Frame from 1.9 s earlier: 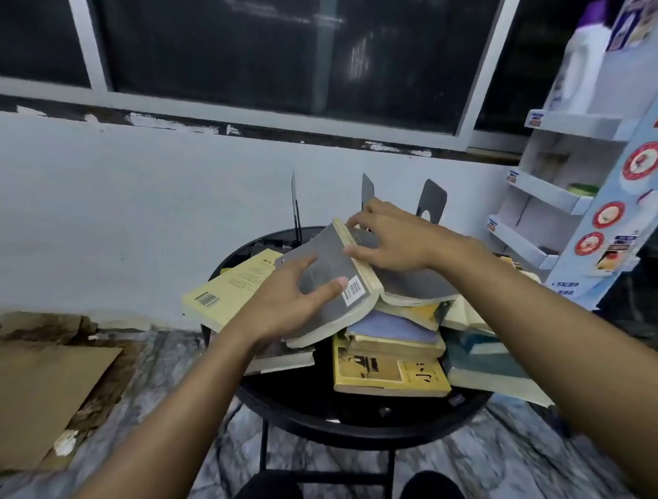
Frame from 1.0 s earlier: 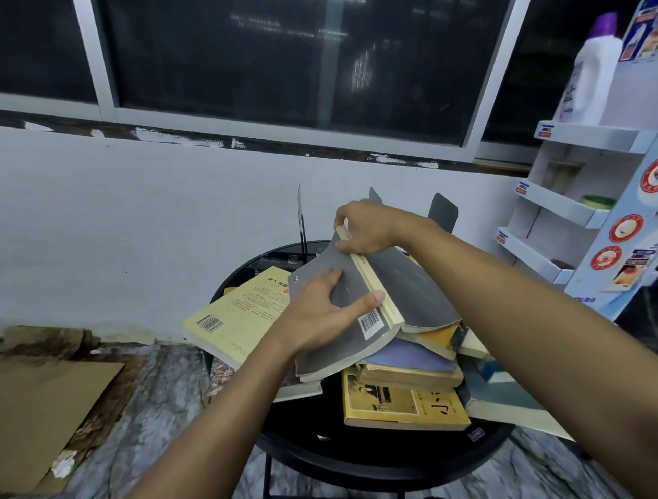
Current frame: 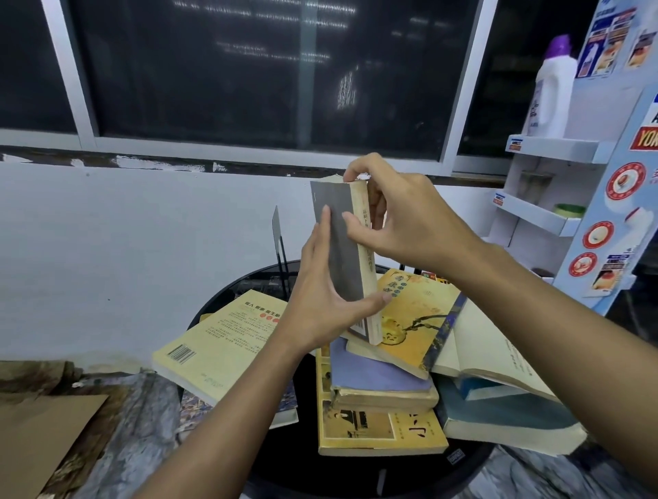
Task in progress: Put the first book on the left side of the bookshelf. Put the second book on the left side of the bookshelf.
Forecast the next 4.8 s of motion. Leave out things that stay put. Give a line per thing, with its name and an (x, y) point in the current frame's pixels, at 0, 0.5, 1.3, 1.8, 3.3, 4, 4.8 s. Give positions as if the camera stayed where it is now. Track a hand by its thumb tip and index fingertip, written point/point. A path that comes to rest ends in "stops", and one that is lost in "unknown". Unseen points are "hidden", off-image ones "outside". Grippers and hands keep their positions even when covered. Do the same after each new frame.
gray paperback with cream spine: (350, 257) (349, 258) (308, 229) (299, 242) (288, 247) (306, 231) (306, 231)
left hand: (394, 294)/(326, 204) (392, 291)/(335, 202) (289, 257)/(272, 202) (277, 252)/(273, 204) (290, 258)/(288, 217) (353, 270)/(350, 244) (388, 295)/(373, 289)
right hand: (341, 215)/(347, 179) (337, 199)/(345, 178) (320, 189)/(319, 181) (307, 214)/(308, 198) (286, 249)/(276, 206) (393, 273)/(391, 259) (449, 305)/(467, 314)

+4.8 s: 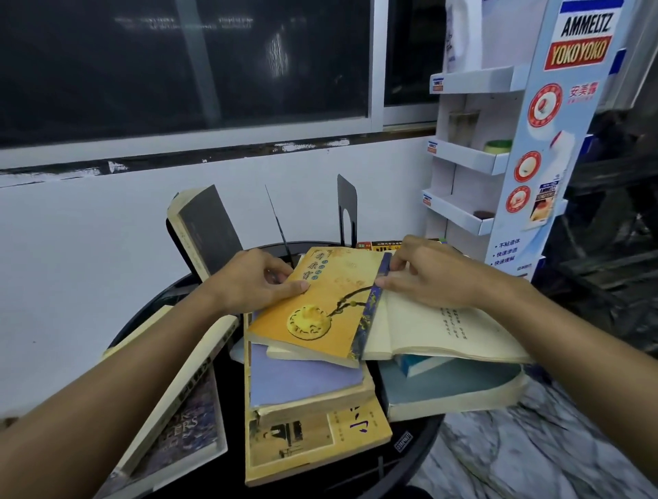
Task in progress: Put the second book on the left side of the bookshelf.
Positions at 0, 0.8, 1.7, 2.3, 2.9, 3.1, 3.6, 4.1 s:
gray paperback with cream spine: (207, 238) (207, 238) (207, 238) (207, 238) (200, 249) (201, 248) (196, 250) (191, 253)
yellow-orange book with dark blue spine: (322, 301) (322, 295) (307, 242) (298, 236) (231, 218) (227, 218) (218, 236) (213, 248)
left hand: (308, 282)/(299, 276) (291, 277)/(288, 286) (274, 234)/(267, 202) (268, 228)/(260, 190) (193, 227)/(173, 189) (193, 236)/(179, 212) (193, 238)/(181, 219) (195, 237)/(184, 207)
right hand: (376, 279)/(400, 282) (352, 261)/(357, 255) (344, 208)/(346, 162) (307, 189)/(309, 137) (221, 167)/(223, 132) (214, 171)/(214, 144) (211, 204)/(211, 184) (204, 224)/(205, 205)

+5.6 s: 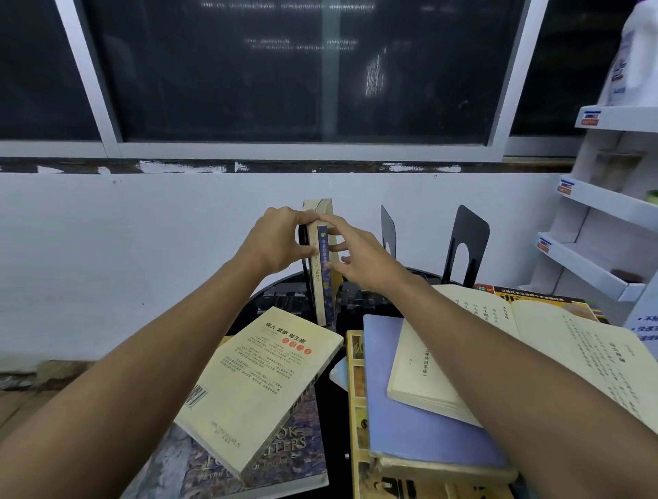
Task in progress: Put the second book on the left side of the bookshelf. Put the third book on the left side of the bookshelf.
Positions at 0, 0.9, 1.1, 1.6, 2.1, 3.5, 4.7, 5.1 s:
gray paperback with cream spine: (315, 265) (330, 259) stops
yellow-orange book with dark blue spine: (326, 263) (343, 257) stops
blue paperback with calligraphy and landscape cover: (519, 350) (534, 373) (536, 374) (538, 371) (594, 377) (632, 395) (654, 293) (647, 293)
left hand: (317, 247)/(318, 220) (424, 299)/(412, 303) (431, 312)/(423, 317) (435, 304)/(427, 317) (500, 253)/(546, 255) (548, 346)/(533, 334) (567, 266)/(562, 228) (571, 279)/(570, 232)
right hand: (325, 264)/(319, 215) (499, 322)/(484, 290) (543, 354)/(521, 316) (645, 388)/(609, 342) (635, 317)/(600, 292) outside outside outside

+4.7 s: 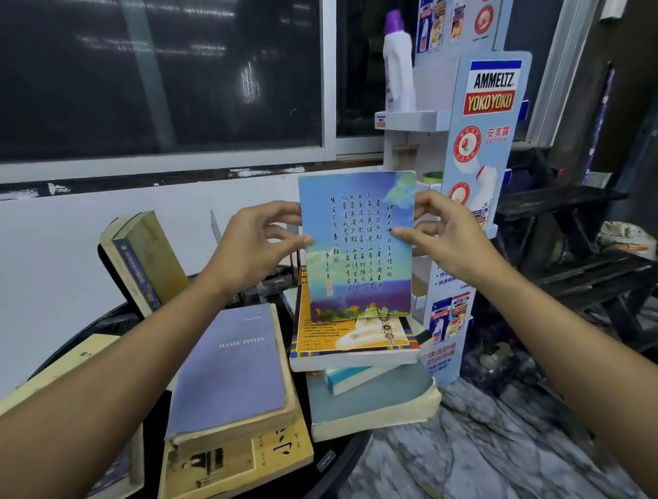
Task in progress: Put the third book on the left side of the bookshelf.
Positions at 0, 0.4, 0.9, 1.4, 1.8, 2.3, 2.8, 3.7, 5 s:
gray paperback with cream spine: (121, 268) (121, 268) (121, 268) (121, 268) (121, 268) (121, 268) (121, 268) (120, 290) (118, 288)
yellow-orange book with dark blue spine: (150, 261) (150, 261) (150, 261) (150, 261) (150, 261) (150, 261) (150, 261) (139, 277) (136, 282)
blue paperback with calligraphy and landscape cover: (358, 247) (355, 247) (351, 251) (349, 258) (358, 257) (323, 254) (218, 259) (161, 251) (155, 272)
left hand: (311, 238)/(308, 210) (313, 248)/(310, 212) (322, 264)/(323, 223) (357, 302)/(344, 234) (378, 317)/(352, 249) (302, 289)/(302, 254) (170, 273)/(167, 233) (131, 265)/(122, 245) (131, 265)/(128, 233)
right hand: (395, 229)/(401, 210) (386, 234)/(403, 184) (347, 229)/(363, 174) (339, 230)/(353, 176) (353, 221)/(365, 176) (328, 204)/(333, 161) (220, 201)/(222, 163) (158, 196)/(160, 183) (145, 260)/(141, 223)

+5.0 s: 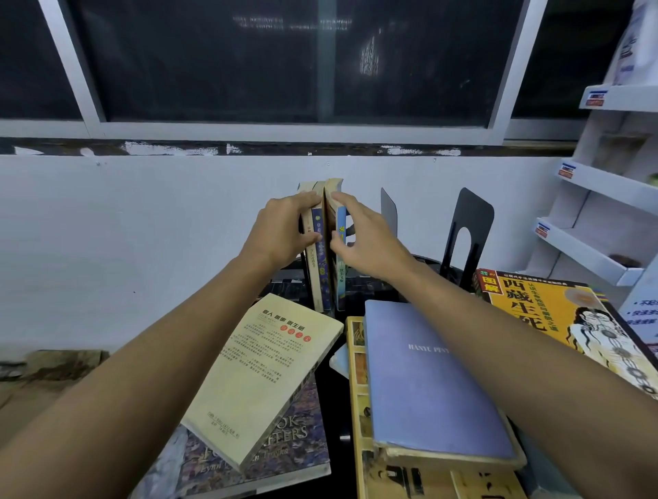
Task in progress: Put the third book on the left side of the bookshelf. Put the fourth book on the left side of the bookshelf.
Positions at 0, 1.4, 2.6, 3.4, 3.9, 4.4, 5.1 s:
gray paperback with cream spine: (311, 257) (358, 247) stops
yellow-orange book with dark blue spine: (322, 253) (339, 248) stops
blue paperback with calligraphy and landscape cover: (338, 247) (342, 242) (366, 237) stops
thick orange book with black Chinese title and figure: (565, 329) (565, 329) (552, 348) (556, 350) (574, 338) (598, 273) (589, 262)
left hand: (318, 235)/(319, 201) (343, 226)/(337, 190) (524, 299)/(498, 284) (511, 308)/(500, 303) (521, 296)/(523, 279) (537, 250)/(536, 184) (551, 262)/(551, 197)
right hand: (331, 233)/(332, 193) (360, 248)/(351, 210) (616, 310)/(602, 295) (607, 313)/(592, 319) (630, 305)/(615, 286) outside (637, 243)/outside

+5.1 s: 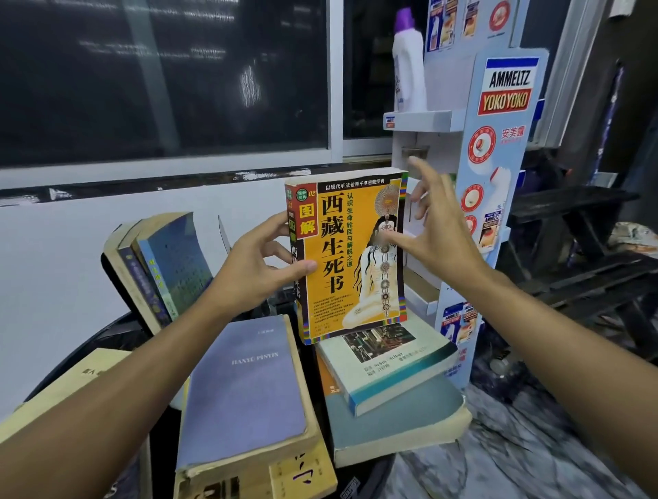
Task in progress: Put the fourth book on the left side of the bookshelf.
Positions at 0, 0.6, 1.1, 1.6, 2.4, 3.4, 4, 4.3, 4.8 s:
blue paperback with calligraphy and landscape cover: (176, 265) (176, 265) (176, 265) (176, 265) (176, 265) (166, 276) (153, 279) (149, 281) (147, 284)
thick orange book with black Chinese title and figure: (350, 255) (349, 274) (387, 274) (393, 270) (318, 270) (166, 233) (147, 244) (147, 253) (152, 269)
left hand: (315, 261)/(308, 210) (337, 298)/(325, 226) (401, 315)/(370, 224) (421, 311)/(374, 225) (219, 266)/(213, 215) (153, 272)/(144, 231) (149, 276)/(139, 236) (146, 278)/(137, 235) (134, 278)/(135, 235)
right hand: (382, 234)/(411, 161) (322, 246)/(345, 171) (378, 242)/(387, 176) (379, 224)/(396, 174) (314, 200)/(326, 159) (168, 144)/(181, 119) (153, 178)/(160, 158) (149, 197)/(161, 174) (154, 223)/(167, 198)

